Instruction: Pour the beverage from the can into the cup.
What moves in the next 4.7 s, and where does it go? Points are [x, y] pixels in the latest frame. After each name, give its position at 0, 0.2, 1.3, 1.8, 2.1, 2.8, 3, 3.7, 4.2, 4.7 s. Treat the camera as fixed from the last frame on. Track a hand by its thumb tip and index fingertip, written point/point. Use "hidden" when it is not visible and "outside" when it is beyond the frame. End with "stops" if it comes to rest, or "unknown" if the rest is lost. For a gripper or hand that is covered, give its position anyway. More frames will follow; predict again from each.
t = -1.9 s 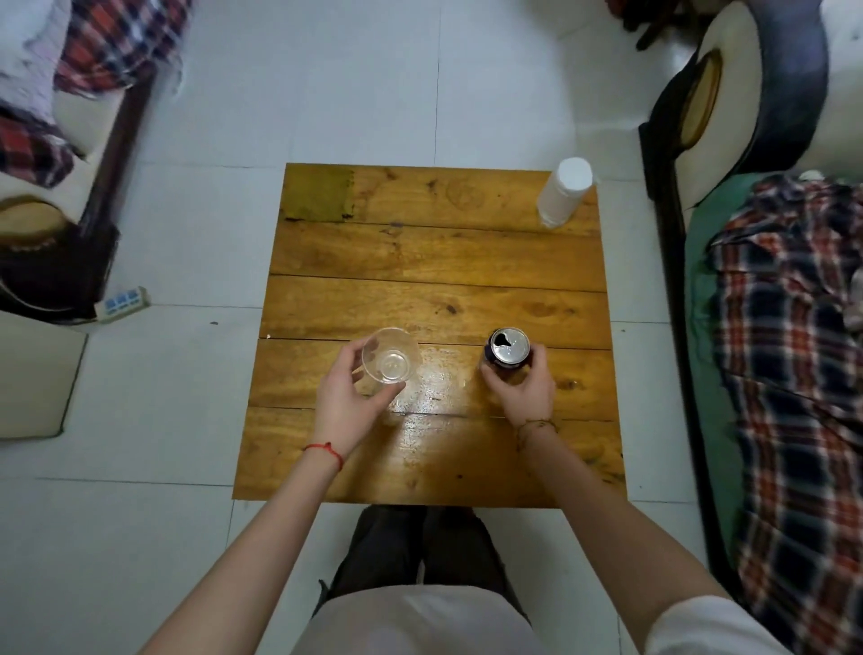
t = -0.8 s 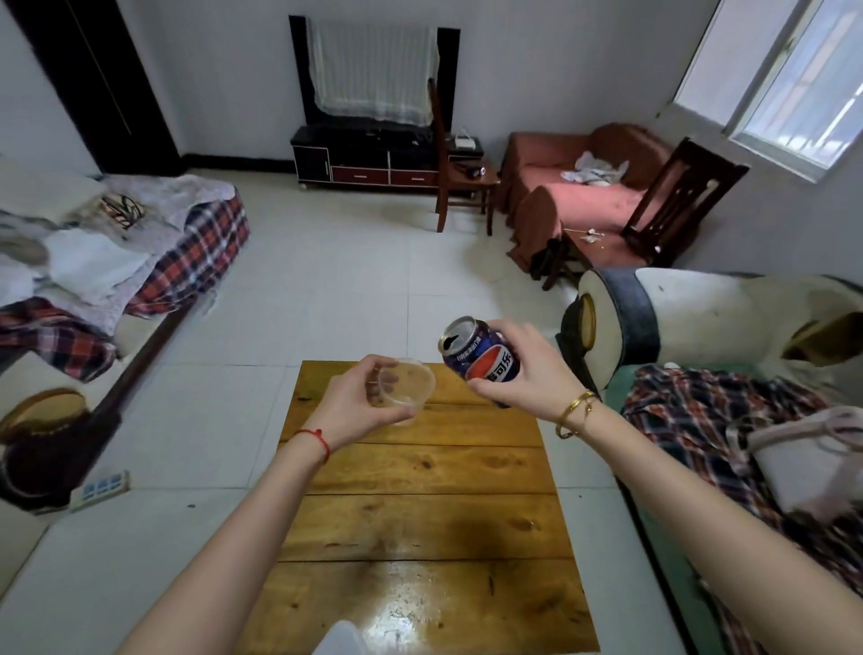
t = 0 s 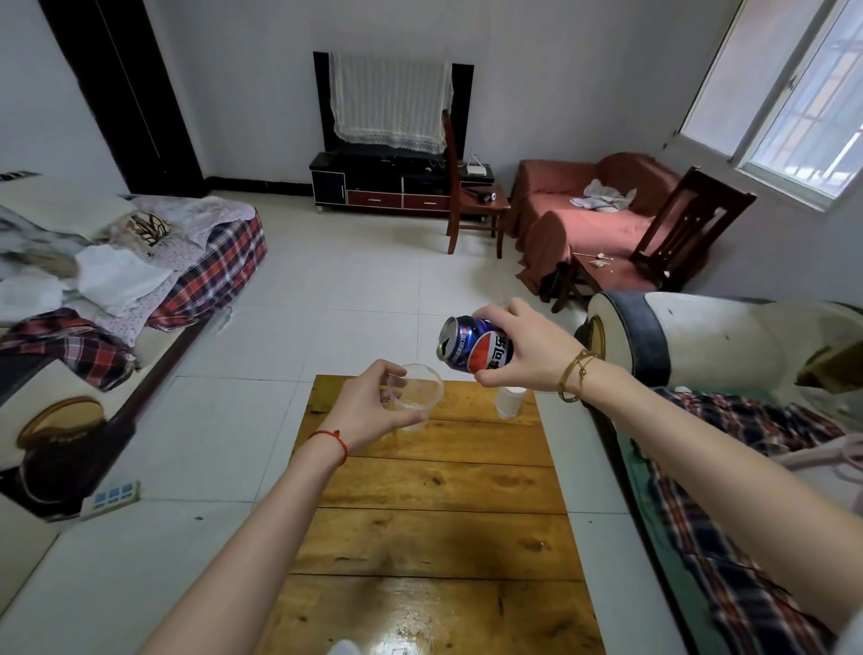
left hand: [428, 415]/[406, 373] [429, 412]/[405, 371] [426, 403]/[401, 363] [426, 404]/[402, 365] [424, 406]/[400, 366] [426, 407]/[401, 367] [428, 404]/[401, 364] [437, 403]/[410, 363] stops
right hand: [474, 375]/[471, 318] [476, 370]/[472, 312] [473, 361]/[467, 306] [472, 361]/[466, 305] [474, 364]/[468, 306] [476, 365]/[470, 308] [476, 365]/[472, 310] [479, 365]/[471, 308] [486, 364]/[477, 307] [488, 363]/[480, 305]

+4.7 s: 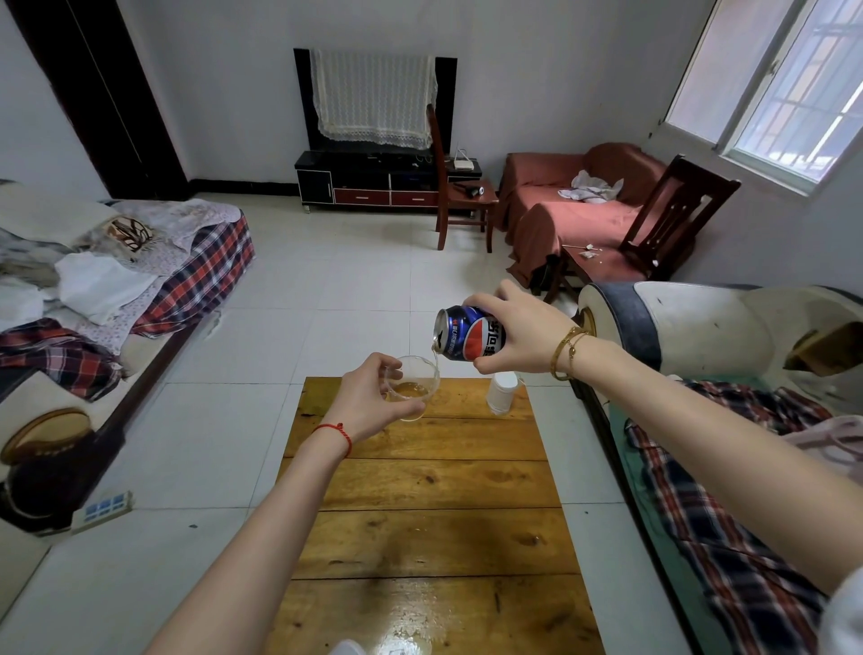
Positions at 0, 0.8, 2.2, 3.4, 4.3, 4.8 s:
clear plastic cup: [410, 385] [412, 387] [418, 391] [437, 394] [420, 404] [398, 453]
blue Pepsi can: [471, 332] [470, 334] [476, 329] [496, 322] [495, 370] [489, 447]
left hand: [427, 404]/[399, 363] [431, 406]/[402, 365] [435, 409]/[407, 369] [455, 411]/[426, 373] [439, 426]/[410, 388] [416, 469]/[391, 438]
right hand: [472, 361]/[463, 303] [474, 363]/[462, 304] [481, 359]/[467, 298] [502, 352]/[487, 291] [479, 389]/[495, 348] [474, 466]/[493, 433]

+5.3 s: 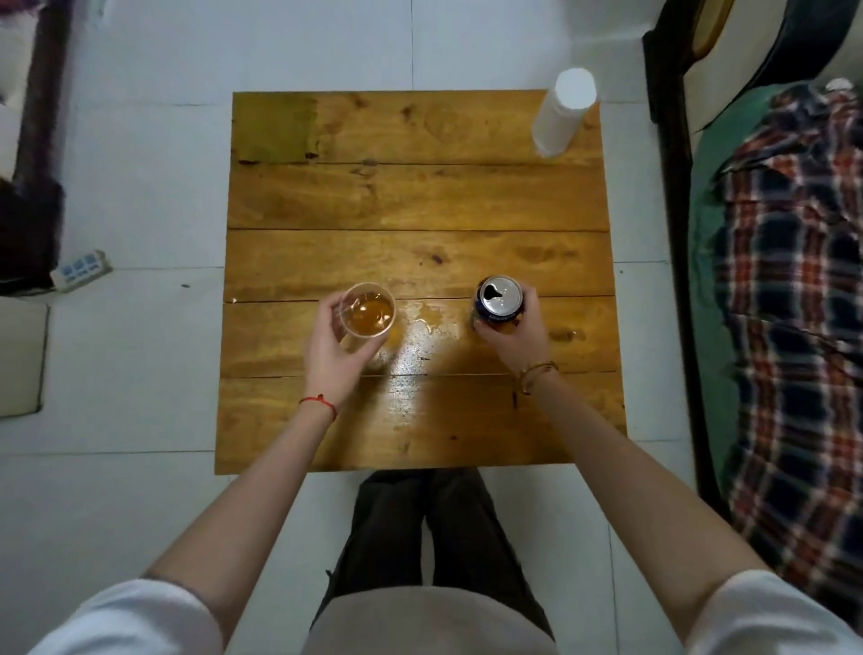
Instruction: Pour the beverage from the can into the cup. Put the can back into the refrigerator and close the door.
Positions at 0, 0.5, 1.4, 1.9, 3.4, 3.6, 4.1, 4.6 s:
clear plastic cup: [367, 312] [372, 327] [381, 330] [381, 330] [381, 330] [381, 330] hidden hidden
blue Pepsi can: [498, 303] [490, 316] [491, 318] [475, 356] outside outside outside outside
left hand: [389, 339]/[355, 295] [392, 348]/[361, 313] [391, 374]/[392, 371] [432, 365]/[448, 374] outside outside outside outside
right hand: [472, 320]/[502, 289] [465, 330]/[494, 302] [474, 335]/[507, 302] [457, 384]/[500, 319] outside outside unknown

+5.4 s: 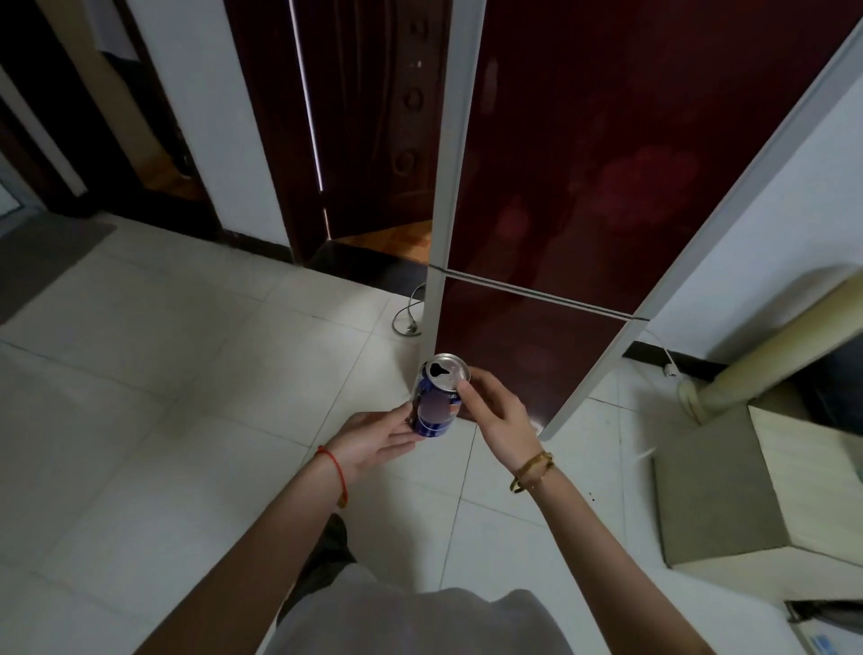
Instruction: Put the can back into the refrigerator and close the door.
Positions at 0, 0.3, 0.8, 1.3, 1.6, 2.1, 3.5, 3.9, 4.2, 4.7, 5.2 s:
blue Pepsi can: [438, 396] [376, 293] [352, 223] [370, 154] [371, 115] [371, 88] [358, 62] [417, 117] [482, 157] [653, 199] outside
maroon upper refrigerator door: [614, 135] [614, 135] [614, 135] [614, 135] [614, 135] [642, 82] [700, 184] [798, 240] [853, 232] outside outside
left hand: [415, 404]/[418, 420] [369, 316]/[375, 335] [355, 256]/[364, 267] [389, 218]/[388, 199] [393, 180]/[391, 155] [390, 144]/[391, 124] [403, 166]/[427, 141] [455, 226]/[482, 191] [511, 268]/[541, 232] [656, 320]/[675, 277] outside
right hand: [458, 381]/[453, 373] [399, 288]/[399, 290] [379, 230]/[383, 235] [397, 168]/[403, 177] [405, 136]/[408, 141] [439, 110]/[446, 91] [467, 212]/[498, 168] [529, 272]/[589, 254] [629, 344]/[692, 321] [832, 453]/outside outside

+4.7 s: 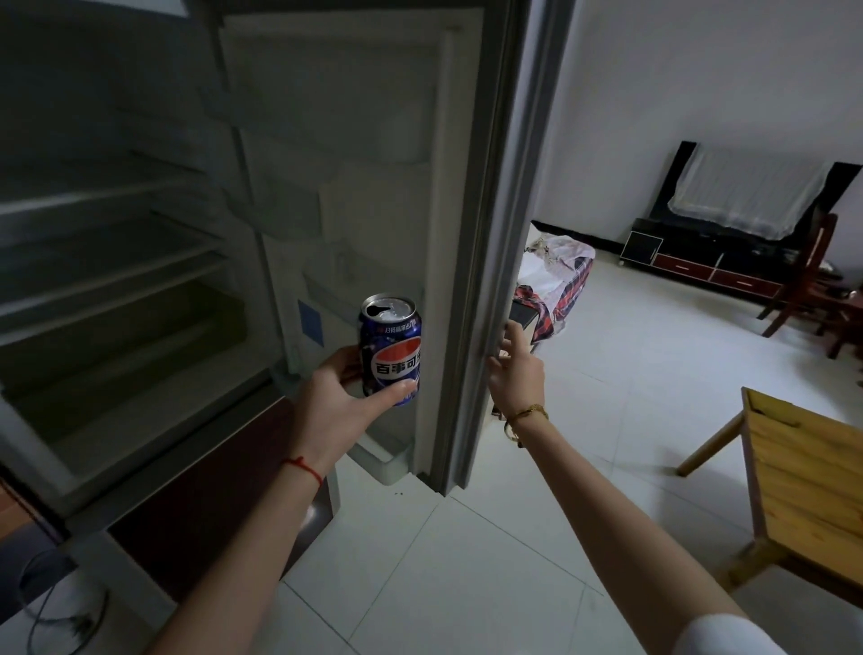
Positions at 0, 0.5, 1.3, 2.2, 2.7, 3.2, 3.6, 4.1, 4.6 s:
blue Pepsi can: [390, 348] [469, 263] [486, 199] [509, 223] [509, 223] [509, 223] [509, 223] hidden hidden
maroon upper refrigerator door: [378, 243] [388, 213] [384, 196] [404, 198] [436, 205] [474, 235] [445, 247] [335, 241] [177, 247]
left hand: [411, 389]/[384, 356] [468, 309]/[447, 283] [477, 242]/[460, 220] [467, 247]/[444, 225] [504, 313]/[474, 279] [461, 349]/[419, 317] [406, 379]/[355, 357] [291, 429]/[242, 405] [113, 474]/[73, 439]
right hand: [496, 361]/[497, 325] [525, 320]/[522, 292] [529, 282]/[523, 259] [530, 279]/[526, 259] [535, 295]/[531, 273] [515, 344]/[516, 305] [455, 391]/[458, 338] [336, 427]/[317, 383] [157, 443]/[131, 390]

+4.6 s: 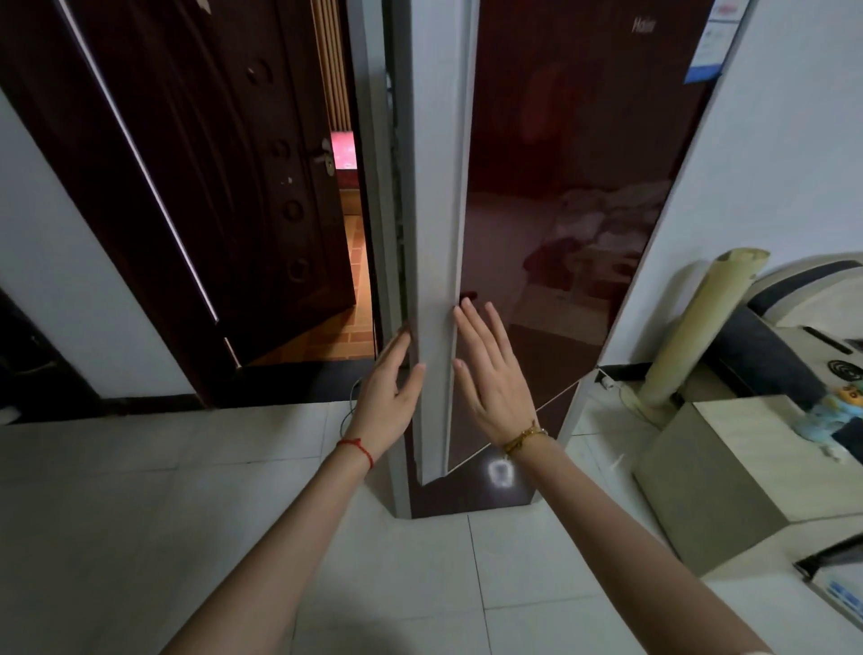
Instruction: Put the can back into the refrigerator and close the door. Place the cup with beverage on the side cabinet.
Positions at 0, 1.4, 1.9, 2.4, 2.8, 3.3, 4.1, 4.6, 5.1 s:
maroon upper refrigerator door: [560, 203] [470, 145] [440, 222] [440, 222] [440, 222] [440, 222] hidden hidden hidden
left hand: [425, 361]/[417, 323] [366, 283]/[358, 244] [359, 298]/[356, 262] [361, 350]/[375, 319] [416, 406]/[441, 379] outside unknown
right hand: [457, 357]/[463, 309] [392, 268]/[394, 234] [407, 294]/[422, 262] [427, 376]/[454, 344] [488, 472]/[531, 446] outside unknown

